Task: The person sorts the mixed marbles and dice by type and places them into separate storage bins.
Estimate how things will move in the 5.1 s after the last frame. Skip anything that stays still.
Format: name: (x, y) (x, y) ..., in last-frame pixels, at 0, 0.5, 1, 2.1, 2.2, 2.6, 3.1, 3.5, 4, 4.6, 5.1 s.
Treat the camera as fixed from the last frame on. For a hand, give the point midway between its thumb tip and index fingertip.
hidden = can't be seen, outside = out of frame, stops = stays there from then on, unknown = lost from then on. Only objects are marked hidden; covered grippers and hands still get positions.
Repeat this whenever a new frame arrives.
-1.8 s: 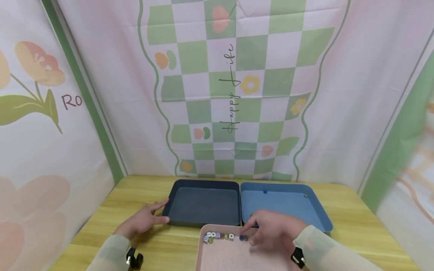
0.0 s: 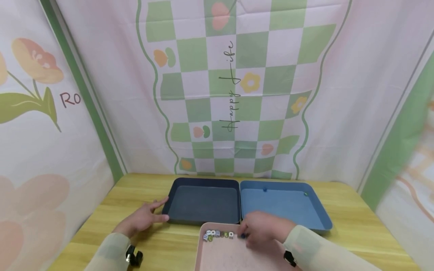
dark blue marble: (243, 236) (244, 236) (245, 236) hidden hidden (260, 204) hidden hidden hidden (273, 190) (273, 190)
right hand: (251, 242) (253, 240) (254, 239) (257, 234) (258, 230) (270, 203) (283, 186) (289, 183) (290, 183) (294, 175) (289, 183)

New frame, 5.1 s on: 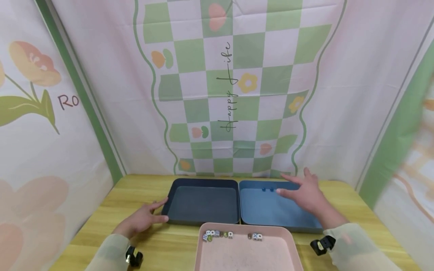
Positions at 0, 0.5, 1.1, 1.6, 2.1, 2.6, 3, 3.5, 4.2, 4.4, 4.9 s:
right hand: (288, 182) (272, 203) (259, 222) (253, 226) (256, 235) (259, 241) (260, 238) (257, 242) (258, 242) (258, 242) (255, 233)

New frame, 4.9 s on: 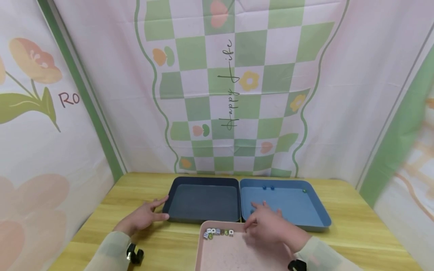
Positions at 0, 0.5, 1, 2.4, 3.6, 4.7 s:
brown glass marble: hidden (256, 208) (266, 192) hidden hidden (250, 192)
right hand: (256, 231) (263, 210) (273, 192) (281, 188) stops

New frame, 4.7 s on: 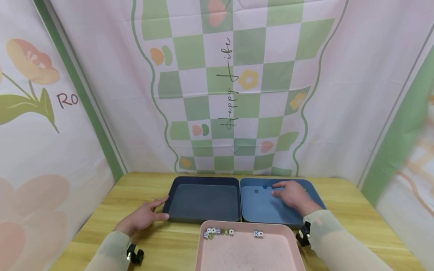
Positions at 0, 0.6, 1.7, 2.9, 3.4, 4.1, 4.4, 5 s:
right hand: (282, 190) (283, 187) (250, 190) (239, 231) (237, 237) stops

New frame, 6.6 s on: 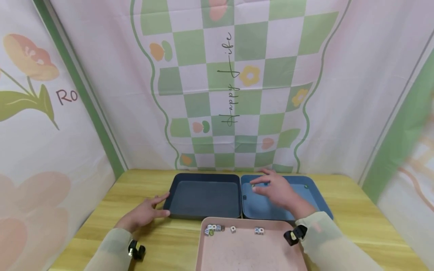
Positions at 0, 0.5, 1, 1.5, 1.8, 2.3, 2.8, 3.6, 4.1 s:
green glass marble: (253, 186) (260, 181) (255, 181) (244, 189) stops
right hand: (260, 187) (267, 180) (265, 182) (267, 176) (267, 175) (266, 176) (261, 176) (242, 185) (231, 217)

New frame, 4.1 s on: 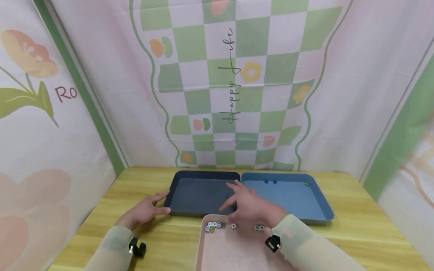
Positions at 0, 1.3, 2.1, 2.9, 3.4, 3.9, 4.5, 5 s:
dark glass marble: (223, 225) (223, 225) hidden hidden hidden hidden (250, 193) (250, 193)
right hand: (232, 215) (236, 234) (239, 232) (234, 216) (247, 197) (263, 189) (268, 182) (268, 182)

